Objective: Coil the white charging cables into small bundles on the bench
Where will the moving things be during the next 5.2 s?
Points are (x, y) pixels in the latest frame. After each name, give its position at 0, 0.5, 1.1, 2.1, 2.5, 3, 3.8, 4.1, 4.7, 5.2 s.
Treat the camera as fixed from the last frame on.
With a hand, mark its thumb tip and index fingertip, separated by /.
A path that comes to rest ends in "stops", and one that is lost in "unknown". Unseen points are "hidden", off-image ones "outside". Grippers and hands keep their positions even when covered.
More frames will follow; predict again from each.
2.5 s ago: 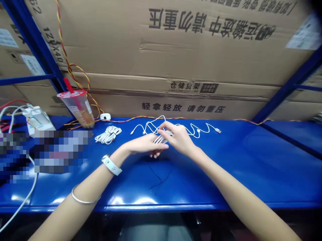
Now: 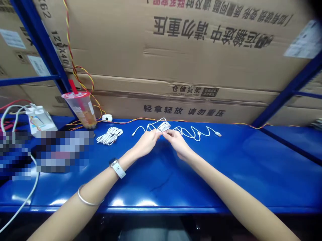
white charging cable: (163, 128) (164, 129) (177, 141) (165, 131) (166, 134) (163, 133) (164, 137) (169, 140) (171, 139) (131, 115)
left hand: (161, 132)/(159, 140) (163, 132)/(161, 141) (174, 141)/(165, 152) (161, 137)/(158, 138) (159, 137)/(156, 137) (161, 135)/(156, 142) (161, 137)/(158, 137) (163, 138)/(163, 133) (164, 138)/(163, 137) (131, 116)/(130, 121)
right hand: (161, 133)/(159, 136) (163, 134)/(161, 137) (169, 132)/(161, 123) (166, 137)/(165, 144) (163, 139)/(164, 143) (164, 135)/(162, 131) (163, 133)/(164, 135) (164, 136)/(163, 132) (167, 133)/(165, 128) (170, 130)/(170, 127)

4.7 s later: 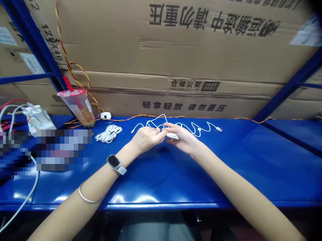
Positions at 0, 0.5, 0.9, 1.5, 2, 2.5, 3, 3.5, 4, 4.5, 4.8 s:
white charging cable: (170, 135) (128, 112) (123, 128) hidden hidden (121, 130) stops
white charging cable: (194, 127) (194, 127) (194, 127) (169, 129) (163, 128) (156, 131) (156, 133) (151, 135) (150, 131) (144, 127) (147, 129)
left hand: (163, 135)/(162, 134) (129, 113)/(128, 119) (126, 128)/(121, 128) (139, 130)/(135, 132) (141, 122)/(140, 121) (158, 127)/(154, 129) (151, 119)/(152, 127) (161, 130)/(158, 132) (155, 123)/(156, 121) (143, 117)/(145, 116) (152, 124)/(152, 119)
right hand: (166, 130)/(164, 124) (169, 127)/(169, 123) (169, 131)/(163, 124) (159, 138)/(156, 140) (170, 137)/(173, 136) (164, 132)/(165, 135) (173, 131)/(172, 130) (169, 131)/(171, 133) (164, 140)/(167, 138) (177, 123)/(176, 128) (169, 132)/(170, 133)

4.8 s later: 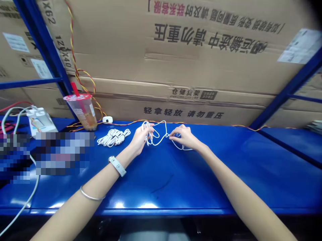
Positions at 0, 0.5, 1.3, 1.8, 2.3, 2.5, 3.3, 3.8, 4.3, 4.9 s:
white charging cable: (151, 135) (154, 139) (142, 129) (160, 143) (158, 143) (159, 144) (165, 140) (151, 121) (148, 122) (162, 133)
black twist tie: (165, 184) (165, 184) (165, 184) (165, 184) (165, 184) (165, 184) (165, 184) (165, 184) (165, 184) (166, 137)
left hand: (154, 130)/(154, 125) (162, 132)/(160, 132) (139, 115)/(143, 119) (166, 131)/(170, 137) (172, 147)/(165, 145) (173, 152)/(164, 150) (171, 144)/(170, 147) (156, 124)/(153, 130) (152, 124)/(151, 130) (168, 136)/(164, 141)
right hand: (170, 137)/(171, 138) (167, 134)/(170, 139) (172, 137)/(174, 139) (161, 136)/(163, 135) (162, 137)/(161, 134) (162, 140)/(162, 139) (165, 135)/(165, 139) (175, 164)/(173, 158) (176, 175)/(176, 173) (166, 139)/(168, 139)

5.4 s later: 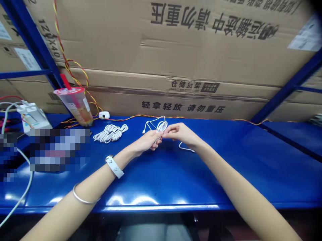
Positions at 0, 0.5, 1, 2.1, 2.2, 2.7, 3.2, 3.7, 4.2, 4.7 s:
white charging cable: (161, 129) (173, 138) (164, 130) (162, 130) (162, 130) (153, 126) (156, 136) (165, 139) (173, 144) (158, 117)
black twist tie: (165, 136) (167, 140) (162, 135) hidden hidden (151, 129) hidden hidden hidden hidden
left hand: (167, 131)/(162, 139) (175, 146)/(167, 152) (168, 137)/(160, 143) (158, 135)/(156, 137) (158, 134)/(154, 136) (154, 131)/(150, 138) (159, 140)/(156, 145) (158, 136)/(161, 130) (161, 140)/(165, 135) (157, 122)/(156, 125)
right hand: (164, 135)/(166, 135) (167, 136)/(162, 138) (167, 132)/(164, 135) (161, 137)/(161, 144) (159, 136)/(161, 143) (157, 136)/(158, 136) (158, 135)/(159, 138) (161, 131)/(163, 136) (161, 138)/(159, 137) (166, 130)/(165, 127)

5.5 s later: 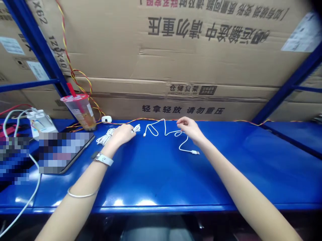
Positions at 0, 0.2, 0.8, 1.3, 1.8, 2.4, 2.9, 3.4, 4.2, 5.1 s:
white charging cable: (134, 129) (131, 132) (128, 133) (124, 135) stops
white charging cable: (167, 133) (167, 133) (167, 133) (158, 125) (155, 122) (156, 129) (153, 134) (142, 128) (135, 133) (147, 134)
left hand: (133, 133)/(132, 135) (131, 135)/(129, 136) (146, 133)/(142, 133) (147, 133)/(146, 133) (153, 131)/(150, 127) (153, 123)/(155, 125) (158, 127)/(157, 123) (148, 116)/(151, 125) (144, 115)/(147, 117) (160, 138)/(158, 142)
right hand: (178, 126)/(177, 124) (175, 132)/(175, 128) (165, 138)/(167, 136) (166, 135)/(166, 136) (162, 131)/(163, 132) (166, 127)/(164, 121) (164, 127)/(162, 131) (157, 134)/(154, 142) (150, 148)/(149, 150) (167, 129)/(168, 134)

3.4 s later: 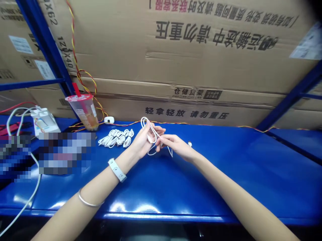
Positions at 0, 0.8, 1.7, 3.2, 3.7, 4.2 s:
white charging cable: (153, 135) (146, 141) (154, 140) (143, 131) (155, 137) (166, 142)
left hand: (152, 119)/(154, 128) (147, 118)/(151, 120) (163, 142)/(161, 146) (134, 115)/(138, 118) (161, 127)/(157, 130) (173, 143)/(168, 136)
right hand: (160, 138)/(157, 145) (153, 152)/(151, 153) (171, 133)/(171, 138) (172, 145)/(176, 152) (172, 129)/(167, 131) (163, 131)/(166, 134)

